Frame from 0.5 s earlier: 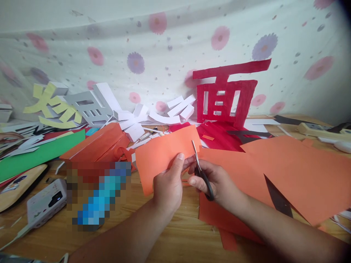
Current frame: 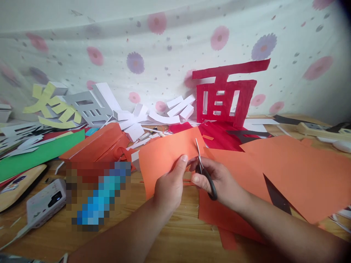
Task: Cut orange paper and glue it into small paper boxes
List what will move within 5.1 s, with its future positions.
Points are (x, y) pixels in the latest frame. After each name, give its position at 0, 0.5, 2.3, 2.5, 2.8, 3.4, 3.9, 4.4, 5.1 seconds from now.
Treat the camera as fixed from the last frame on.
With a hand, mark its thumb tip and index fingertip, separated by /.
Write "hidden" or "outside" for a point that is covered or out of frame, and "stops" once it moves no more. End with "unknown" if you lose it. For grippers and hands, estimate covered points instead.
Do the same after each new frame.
black-handled scissors: (201, 168) (204, 166) (211, 165) (210, 164) (205, 169) (205, 171) (207, 169) (207, 168) (203, 173)
orange paper piece with a narrow tab: (170, 155) (174, 156) hidden (174, 149) (166, 135) (171, 135) (175, 138) (171, 135) (172, 132)
right hand: (190, 176)/(193, 176) (190, 176)/(197, 176) (197, 169)/(197, 171) (196, 169)/(200, 172) (190, 176)/(197, 177) (192, 180)/(194, 177) (195, 177)/(199, 180) (196, 177)/(201, 180) (191, 187)/(203, 186)

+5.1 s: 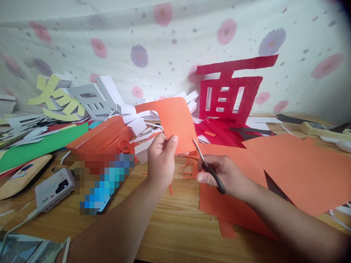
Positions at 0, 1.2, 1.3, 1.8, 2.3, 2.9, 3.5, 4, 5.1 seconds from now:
black-handled scissors: (205, 165) (205, 164) (205, 164) (203, 163) (204, 163) (208, 164) (209, 161) (211, 160) (215, 156)
orange paper piece with a narrow tab: (177, 124) (183, 130) (183, 130) (184, 132) (186, 135) (191, 140) (193, 142) (194, 144) (200, 149)
left hand: (178, 136)/(178, 138) (188, 141)/(189, 142) (190, 141)/(190, 143) (190, 142)/(190, 144) (192, 144)/(192, 149) (197, 149)/(197, 152) (200, 152)/(200, 158) (201, 156)/(202, 161) (212, 161)/(209, 167)
right hand: (194, 177)/(205, 178) (194, 177)/(199, 177) (194, 177)/(199, 177) (193, 175)/(199, 176) (192, 173)/(195, 172) (194, 171)/(192, 171) (197, 170)/(195, 171) (198, 168)/(197, 168) (203, 160)/(197, 161)

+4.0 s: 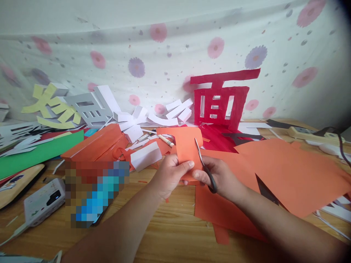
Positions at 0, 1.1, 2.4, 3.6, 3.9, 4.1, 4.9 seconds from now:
orange paper piece with a narrow tab: (188, 150) (193, 156) (179, 171) (172, 154) (171, 155) (171, 156) (173, 158)
left hand: (195, 162)/(195, 167) (204, 166)/(202, 173) (189, 158)/(180, 165) (186, 154)/(187, 166) (185, 152)/(186, 165) (185, 153)/(187, 168) (188, 156)/(188, 172)
right hand: (191, 174)/(191, 175) (195, 166)/(191, 167) (192, 183)/(201, 183) (189, 182)/(198, 182) (187, 181)/(198, 183) (187, 182)/(195, 182) (188, 179)/(192, 178)

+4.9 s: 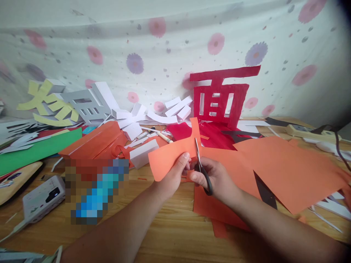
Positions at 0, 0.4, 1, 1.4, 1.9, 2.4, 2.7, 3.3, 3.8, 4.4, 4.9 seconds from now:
orange paper piece with a narrow tab: (172, 155) (172, 154) (166, 142) (171, 144) (169, 138) (170, 137) (170, 137) (176, 139) (176, 138) (181, 143) (184, 147)
left hand: (187, 153)/(187, 169) (185, 152)/(185, 166) (180, 145)/(181, 152) (186, 149)/(184, 156) (182, 146)/(181, 156) (179, 144)/(179, 151) (179, 144)/(180, 150) (184, 148)/(183, 154) (183, 148)/(183, 154) (188, 151)/(187, 158) (191, 154)/(190, 161)
right hand: (187, 176)/(191, 175) (188, 173)/(194, 176) (187, 177)/(192, 180) (189, 175)/(194, 180) (188, 177)/(196, 180) (187, 179)/(195, 182) (187, 180)/(196, 183) (188, 180)/(199, 184) (187, 180)/(201, 185) (186, 179)/(197, 182) (187, 176)/(187, 175)

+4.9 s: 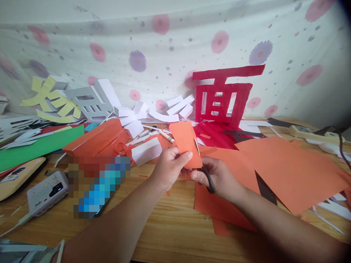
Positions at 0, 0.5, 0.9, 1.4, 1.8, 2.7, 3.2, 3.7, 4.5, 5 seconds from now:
black-handled scissors: (202, 165) (203, 164) (205, 163) (207, 162) (208, 160) (209, 158) (221, 146) (257, 191) (249, 212) (249, 212)
orange paper piece with a narrow tab: (186, 145) (188, 147) (189, 147) (191, 147) (193, 147) (195, 147) (180, 142) (197, 168) (189, 150) (189, 148)
left hand: (193, 152)/(192, 159) (195, 155)/(194, 162) (196, 156)/(194, 164) (200, 159)/(195, 166) (202, 160)/(196, 169) (203, 161)/(196, 170) (185, 149)/(185, 151) (194, 178)/(191, 175) (190, 157)/(188, 156) (191, 155)/(190, 154)
right hand: (189, 174)/(188, 173) (190, 174)/(190, 174) (192, 172)/(189, 171) (193, 170)/(190, 171) (194, 167)/(192, 171) (195, 161)/(196, 168) (204, 147)/(210, 149) (244, 190)/(245, 176) (250, 199)/(246, 200) (221, 175)/(218, 171)

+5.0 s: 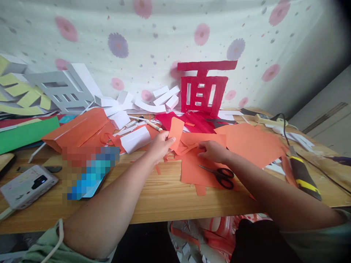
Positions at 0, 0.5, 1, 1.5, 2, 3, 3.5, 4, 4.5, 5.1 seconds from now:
black-handled scissors: (218, 174) (218, 174) (218, 174) (218, 174) (218, 174) (218, 174) (202, 167) (216, 153) (204, 165) (204, 163)
orange paper piece with a narrow tab: (175, 134) (183, 137) (189, 142) (187, 142) (180, 156) hidden hidden hidden hidden hidden
small orange paper rectangle: (191, 145) (226, 141) (203, 143) (198, 142) (220, 139) (190, 142) (196, 144) (181, 138) stops
left hand: (177, 139)/(176, 138) (185, 141)/(181, 146) (195, 146)/(194, 153) (193, 145)/(189, 154) (181, 148)/(173, 152) (193, 148)/(185, 152) (201, 154)/(198, 154) (192, 144)/(185, 151) stops
right hand: (202, 155)/(200, 153) (236, 147)/(242, 151) (199, 154)/(207, 159) (195, 150)/(201, 159) (216, 148)/(223, 156) (228, 177)/(221, 176) (201, 165)/(199, 160) (209, 158)/(206, 154) (203, 170)/(200, 173) (202, 170)/(195, 167)

